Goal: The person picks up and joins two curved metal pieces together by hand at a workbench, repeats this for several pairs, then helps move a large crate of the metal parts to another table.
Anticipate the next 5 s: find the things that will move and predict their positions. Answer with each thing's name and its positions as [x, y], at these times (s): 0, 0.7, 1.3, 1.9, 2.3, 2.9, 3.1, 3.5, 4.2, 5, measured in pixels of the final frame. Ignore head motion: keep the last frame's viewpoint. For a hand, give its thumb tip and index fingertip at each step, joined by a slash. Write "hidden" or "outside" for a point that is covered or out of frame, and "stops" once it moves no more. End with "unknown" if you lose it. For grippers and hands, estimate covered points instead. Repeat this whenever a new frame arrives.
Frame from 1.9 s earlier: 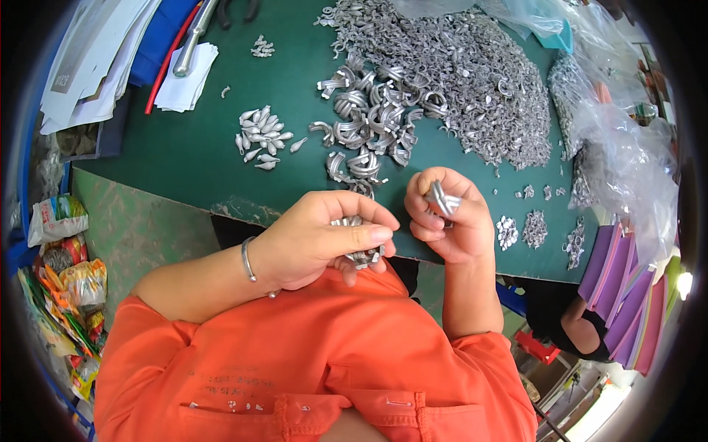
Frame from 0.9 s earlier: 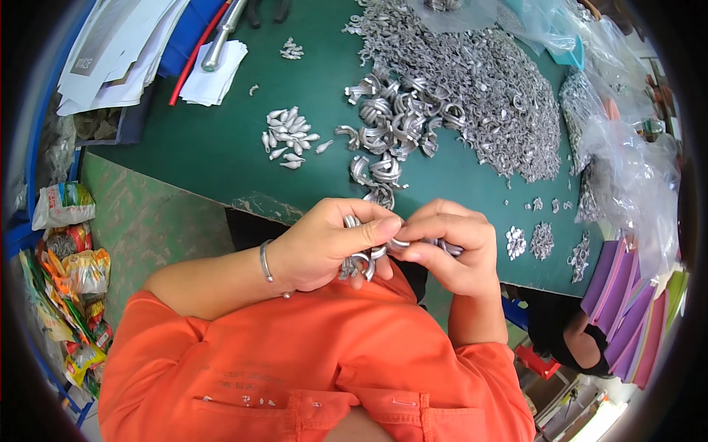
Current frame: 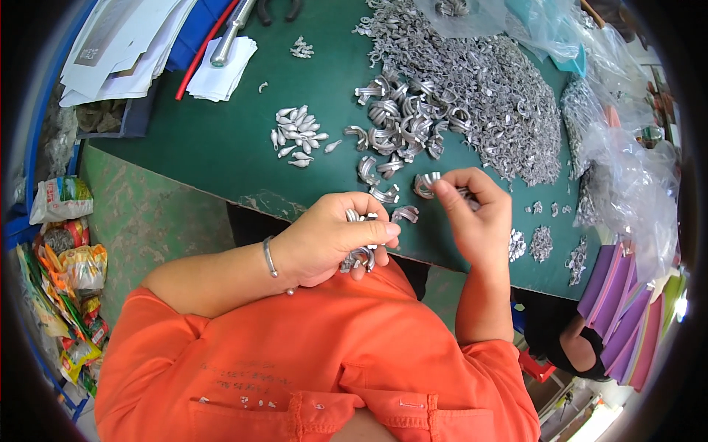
bunch of curved metal pieces: [360, 243] [364, 233] [358, 234] [349, 235] [358, 248] [343, 246] [341, 244] [343, 237] [344, 239] [348, 230]
curved ribbed metal piece: [405, 214] [405, 214] [405, 214] [403, 212] [449, 220] [366, 244] hidden hidden hidden hidden
curved ribbed metal piece: hidden hidden hidden [386, 196] [386, 196] [381, 195] [400, 203] [377, 229] [373, 232] hidden
left hand: [393, 228]/[391, 231] [398, 224]/[406, 211] [386, 205]/[389, 217] [370, 225]/[381, 213] [372, 223]/[391, 233] [361, 240]/[373, 236] [356, 230]/[372, 231] [371, 235]/[375, 229] [357, 228]/[375, 223] [363, 221]/[372, 215]
right hand: [441, 184]/[444, 187] [425, 227]/[426, 220] [446, 202]/[441, 204] [422, 209]/[425, 199] [444, 215]/[433, 208] [400, 207]/[403, 194] [415, 200]/[409, 200] [395, 242]/[395, 232] [426, 184]/[424, 182] [416, 210]/[425, 196]

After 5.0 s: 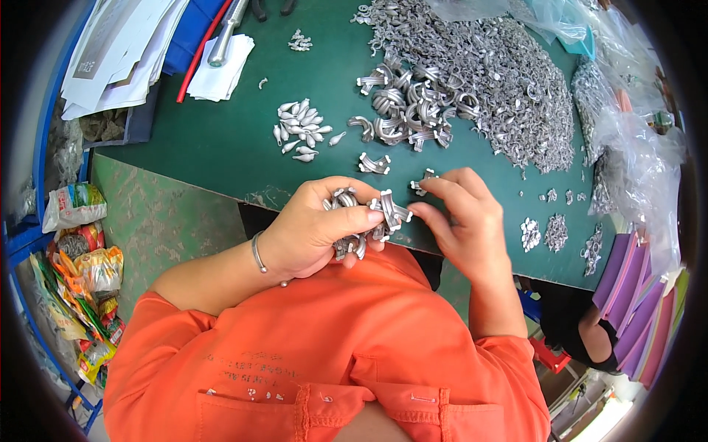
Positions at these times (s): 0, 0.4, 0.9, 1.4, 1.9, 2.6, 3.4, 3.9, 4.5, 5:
bunch of curved metal pieces: [356, 223] [365, 218] [371, 214] [362, 219] [365, 214] outside hidden hidden hidden hidden
curved ribbed metal piece: [423, 183] [438, 196] [411, 211] [401, 205] [418, 193] [440, 191] [420, 213] [419, 207] stops
curved ribbed metal piece: hidden hidden hidden hidden hidden hidden hidden [442, 133] [458, 158] [405, 180]
left hand: [372, 213]/[380, 207] [381, 201]/[392, 206] [382, 188]/[399, 193] [386, 200]/[398, 195] [387, 197]/[397, 198] outside [401, 215]/[412, 195] [385, 198]/[388, 189] [405, 190]/[411, 170] [392, 176]/[406, 163]
right hand: [427, 200]/[435, 186] [462, 179]/[448, 191] [425, 227]/[444, 206] [402, 226]/[414, 201] [417, 213]/[432, 196] [436, 206]/[447, 198] [429, 226]/[439, 208] [447, 150]/[456, 140] [470, 158]/[456, 163] [423, 193]/[422, 182]

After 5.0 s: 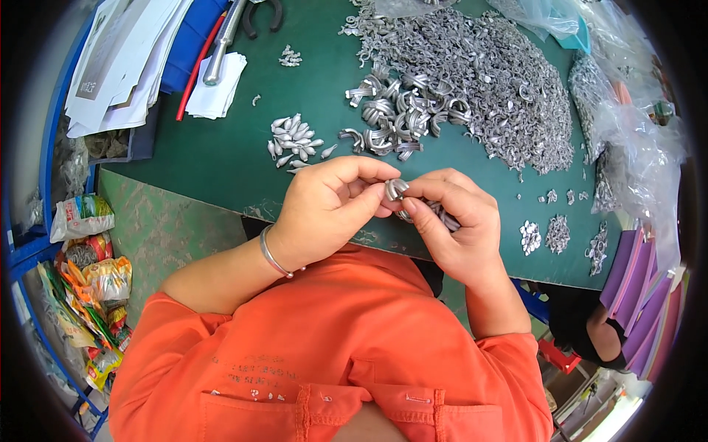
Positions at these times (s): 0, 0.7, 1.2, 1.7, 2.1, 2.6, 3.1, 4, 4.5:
curved ribbed metal piece: hidden [455, 179] [403, 214] [395, 196] [392, 200] hidden hidden hidden hidden
curved ribbed metal piece: hidden hidden hidden [425, 135] [441, 177] [400, 203] [590, 15] hidden hidden
small bunch of curved metal pieces: hidden hidden [364, 197] [350, 190] [352, 187] [367, 173] [373, 176] [386, 181] [376, 191]
pair of curved metal pieces: [445, 217] [456, 199] [452, 216] hidden hidden hidden hidden [474, 187] [475, 222]
left hand: [382, 186]/[396, 173] [377, 192]/[395, 181] [391, 200]/[399, 193] [373, 193]/[387, 180] [379, 192]/[390, 181] [387, 174]/[394, 166] [368, 159]/[373, 159] [413, 187]/[418, 180] [407, 190]/[414, 177]
right hand: [414, 201]/[412, 191] [456, 170]/[437, 172] [420, 193]/[418, 190] [426, 149]/[429, 140] [461, 162]/[445, 168] [411, 204]/[411, 177] [602, 21]/[592, 22] [450, 188]/[492, 126] [475, 191]/[474, 147]

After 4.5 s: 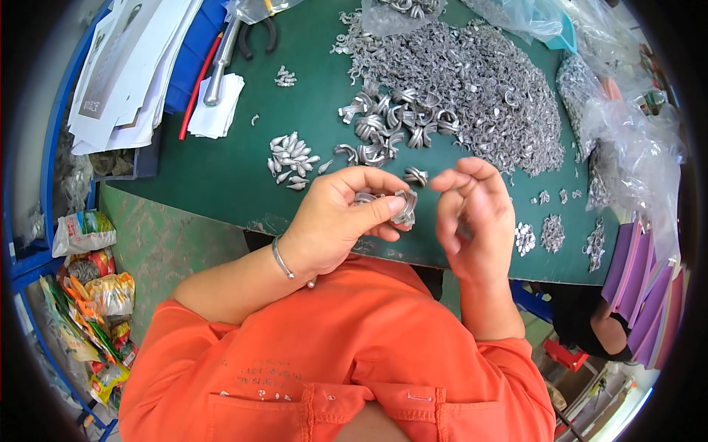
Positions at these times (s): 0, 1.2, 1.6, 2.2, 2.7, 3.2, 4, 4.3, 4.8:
small bunch of curved metal pieces: [371, 202] [384, 206] [383, 208] [365, 190] [369, 207] [367, 201] [369, 200] [381, 221] [327, 199]
pair of curved metal pieces: [465, 227] [444, 209] [443, 208] hidden hidden [450, 209] [450, 201] [380, 223] hidden
left hand: [399, 200]/[406, 187] [394, 213]/[405, 183] [399, 214]/[410, 191] [386, 189]/[393, 174] [395, 212]/[397, 199] [396, 204]/[399, 192] [373, 202]/[394, 183] [377, 172]/[406, 200] [345, 172]/[351, 179]
right hand: [463, 198]/[461, 155] [415, 207]/[419, 191] [418, 204]/[418, 196] [418, 203]/[423, 195] [423, 201]/[425, 193] [426, 204]/[426, 193] [494, 175]/[446, 150] [486, 203]/[432, 154] [422, 196]/[423, 176]

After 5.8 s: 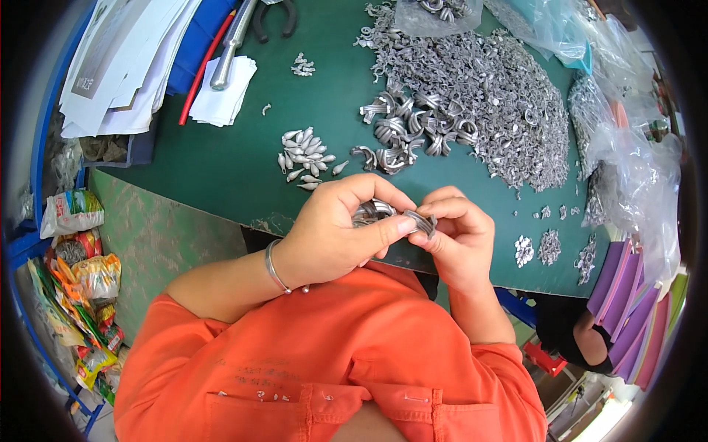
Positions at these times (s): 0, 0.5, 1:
small bunch of curved metal pieces: [372, 212] [375, 215] [385, 208]
left hand: [406, 222]/[407, 211] [401, 214]/[407, 202] [412, 207]/[411, 198]
right hand: [415, 239]/[426, 208] [407, 241]/[429, 216] [424, 232]/[440, 217]

